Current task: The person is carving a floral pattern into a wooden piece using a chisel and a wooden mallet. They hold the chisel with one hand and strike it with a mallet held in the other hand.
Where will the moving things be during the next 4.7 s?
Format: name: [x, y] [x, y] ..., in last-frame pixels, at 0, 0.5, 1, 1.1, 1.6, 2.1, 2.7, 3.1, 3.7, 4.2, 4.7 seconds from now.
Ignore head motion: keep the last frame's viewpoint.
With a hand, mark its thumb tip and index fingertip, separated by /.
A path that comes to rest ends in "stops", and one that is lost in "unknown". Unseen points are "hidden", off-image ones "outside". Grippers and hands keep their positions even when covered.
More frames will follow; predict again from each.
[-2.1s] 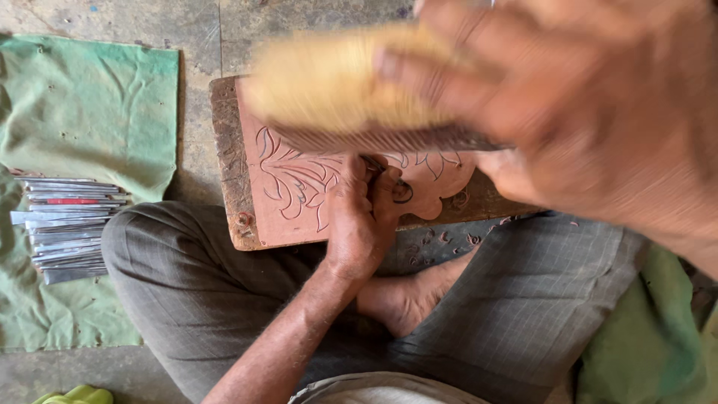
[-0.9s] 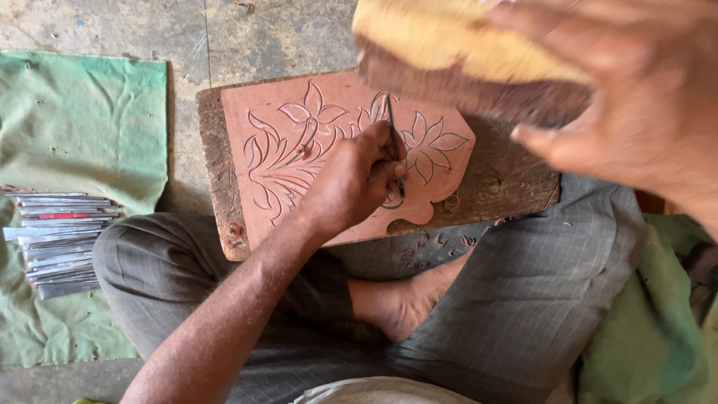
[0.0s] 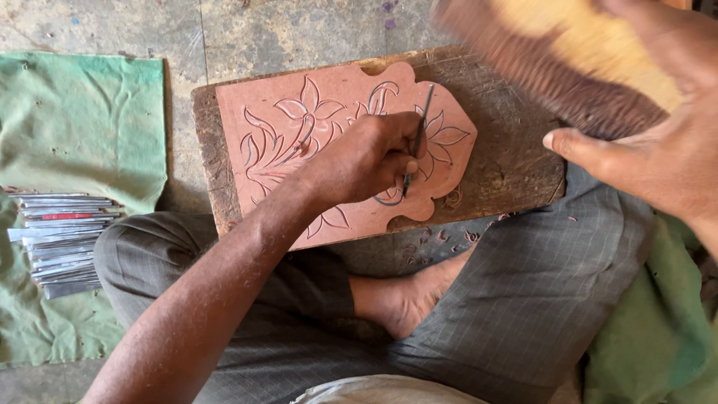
two-tone wooden mallet: [567, 62] [574, 99] [593, 132] [631, 120] [617, 159] [621, 201] [600, 238] [571, 243] [575, 252] [564, 255] [597, 267]
thin metal chisel: [418, 137] [433, 144] [448, 157] [450, 157] [453, 169] [460, 186] [460, 198] [458, 207] [457, 212] [454, 220] [408, 88]
left hand: [415, 167]/[409, 156] [423, 171]/[420, 161] [432, 182]/[435, 172] [434, 182]/[435, 172] [432, 186]/[435, 181] [439, 203]/[442, 201] [431, 210]/[434, 210] [437, 216]/[428, 214] [434, 219]/[439, 223] [426, 218]/[424, 224] [362, 136]/[372, 137]
right hand: [545, 143]/[577, 10] [556, 171]/[611, 61] [566, 203]/[644, 105] [563, 210]/[639, 119] [545, 241]/[651, 168] [522, 275]/[644, 202] [500, 292]/[619, 242] [497, 294]/[615, 250] [479, 294]/[589, 257] [465, 292]/[570, 254] [528, 300]/[599, 260]

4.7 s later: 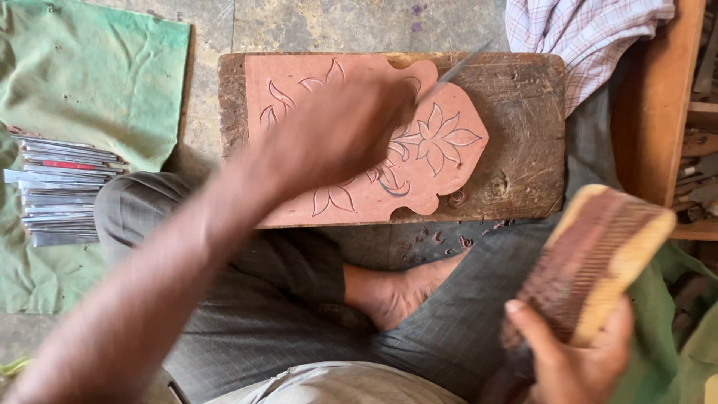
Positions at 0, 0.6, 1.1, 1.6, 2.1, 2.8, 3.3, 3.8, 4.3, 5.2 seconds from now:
two-tone wooden mallet: [586, 275] [579, 207] [493, 40] [413, 19] outside [413, 1] [409, 15] [390, 16] outside [381, 21]
thin metal chisel: [443, 81] [334, 114] [371, 107] [369, 108] [366, 105] [369, 106] [365, 111] [363, 113] [360, 118] [356, 124]
left hand: [391, 120]/[400, 123] [347, 146]/[345, 132] [377, 137]/[371, 122] [377, 130]/[370, 121] [378, 128]/[367, 122] [375, 129]/[365, 125] [378, 131]/[365, 128] [375, 135]/[363, 130] [372, 134]/[362, 134] [369, 143]/[361, 142]
right hand: [519, 300]/[587, 269] [520, 264]/[600, 201] [508, 122]/outside [478, 80]/outside [476, 68]/outside [465, 58]/outside [479, 61]/outside [459, 62]/outside [482, 75]/outside [449, 71]/outside

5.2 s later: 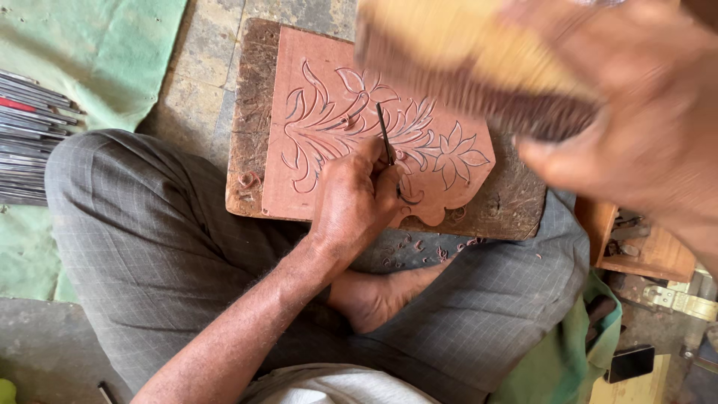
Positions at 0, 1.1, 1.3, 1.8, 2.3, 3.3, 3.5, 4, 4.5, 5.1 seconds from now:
two-tone wooden mallet: [477, 65] [456, 74] [445, 78] [405, 100] [404, 142] [605, 341] [594, 332] [583, 338] [587, 345] [554, 323]
thin metal chisel: [387, 146] [382, 157] [380, 158] [376, 169] [372, 211] [437, 284] [431, 276] hidden hidden [403, 226]
left hand: [397, 169]/[388, 166] [393, 174]/[380, 181] [393, 176]/[381, 185] [391, 178]/[383, 182] [410, 221]/[410, 235] [452, 302]/[436, 293] [424, 294]/[408, 288] [435, 319]/[426, 313] [452, 302]/[451, 290] [401, 244]/[387, 243]
right hand: [521, 130]/[497, 20] [516, 151]/[473, 48] [516, 154]/[477, 42] [495, 160]/[437, 67] [482, 181]/[430, 113] [638, 355]/[597, 309] [627, 350]/[589, 307] [611, 325]/[578, 303] [613, 324]/[586, 307] [590, 306]/[570, 278]

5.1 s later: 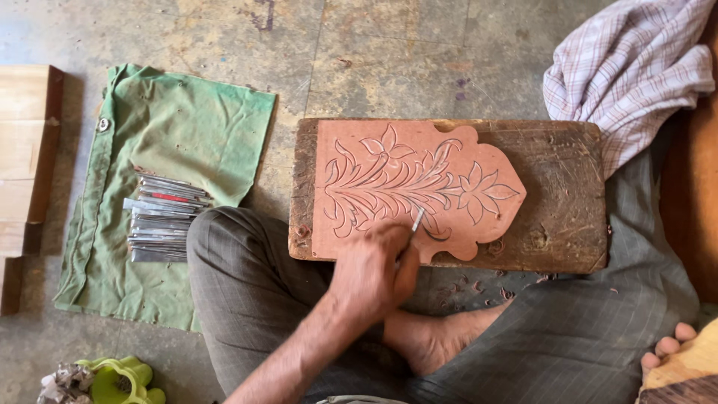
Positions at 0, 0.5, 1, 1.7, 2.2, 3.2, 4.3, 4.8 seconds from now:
two-tone wooden mallet: [687, 373] [678, 366] [695, 370] outside [715, 400] [673, 384] outside outside
thin metal chisel: [411, 233] [382, 277] [320, 267] [367, 307] [370, 303] [376, 295] [343, 227] [372, 192]
left hand: [409, 248]/[400, 250] [378, 293]/[365, 296] [322, 282]/[308, 292] [375, 298]/[373, 289] [370, 314]/[378, 298] [361, 312]/[361, 313] [366, 228]/[356, 222] [393, 187]/[386, 191]
right hand: outside/[692, 308] outside/[685, 293] outside/[674, 286] outside outside/[703, 352] [706, 340]/[672, 316] outside outside

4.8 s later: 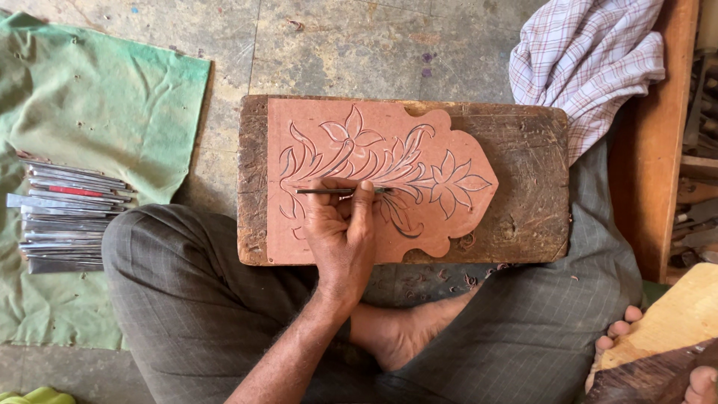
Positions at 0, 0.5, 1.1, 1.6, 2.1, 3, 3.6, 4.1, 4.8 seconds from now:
two-tone wooden mallet: [664, 342] [649, 294] [391, 113] [292, 132] [271, 132] [269, 117] [292, 87] [326, 79] [371, 88]
thin metal chisel: [343, 191] [344, 185] [349, 180] [352, 192] [353, 194] [354, 175] [362, 165] [369, 158] [380, 157]
left hand: [368, 185]/[359, 189] [367, 180]/[360, 182] [370, 176]/[364, 169] [369, 178]/[360, 164] [367, 176]/[366, 165] [370, 169]/[365, 165] [377, 169]/[372, 171] [385, 166]/[378, 167] [392, 164]/[382, 162]
right hand: [704, 350]/[663, 309] [611, 325]/[633, 290] [469, 142]/[428, 82] [341, 113]/[302, 102] [306, 124]/[271, 106] [328, 106]/[282, 83] [380, 107]/[304, 52] [400, 122]/[344, 46] [453, 123]/[385, 45]

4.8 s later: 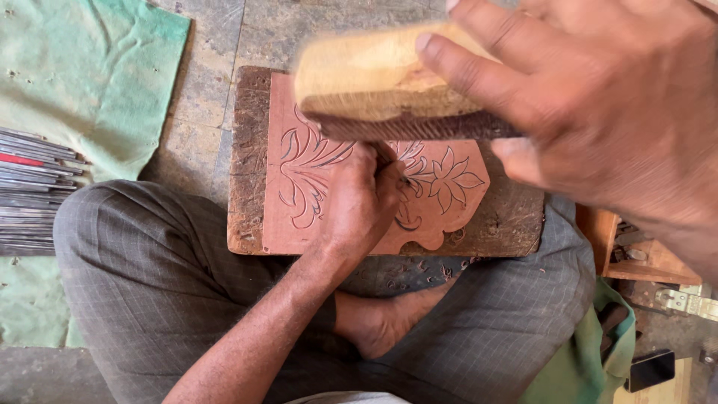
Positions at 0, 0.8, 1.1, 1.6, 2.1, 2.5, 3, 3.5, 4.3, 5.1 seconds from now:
two-tone wooden mallet: [409, 84] [438, 72] [439, 68] [472, 66] [440, 54] [433, 49] [454, 67] [547, 79] [607, 129] [553, 101]
thin metal chisel: [385, 155] [390, 149] [391, 150] [393, 149] [393, 145] [395, 143] [398, 148] [427, 142] [465, 157] [437, 144]
left hand: [397, 163]/[388, 161] [405, 163]/[393, 157] [404, 162]/[392, 159] [404, 164]/[394, 161] [410, 160]/[396, 159] [410, 160]/[399, 159] [410, 160]/[400, 158] [423, 164]/[419, 155] [441, 169]/[448, 165] [428, 161]/[426, 153]
right hand: [487, 132]/[444, 40] [517, 129]/[478, 29] [521, 123]/[490, 25] [514, 126]/[501, 26] [505, 121]/[492, 23] [501, 102]/[490, 13] [519, 111]/[512, 19] [557, 149]/[580, 44] [573, 198]/[639, 115] [565, 175]/[606, 74]

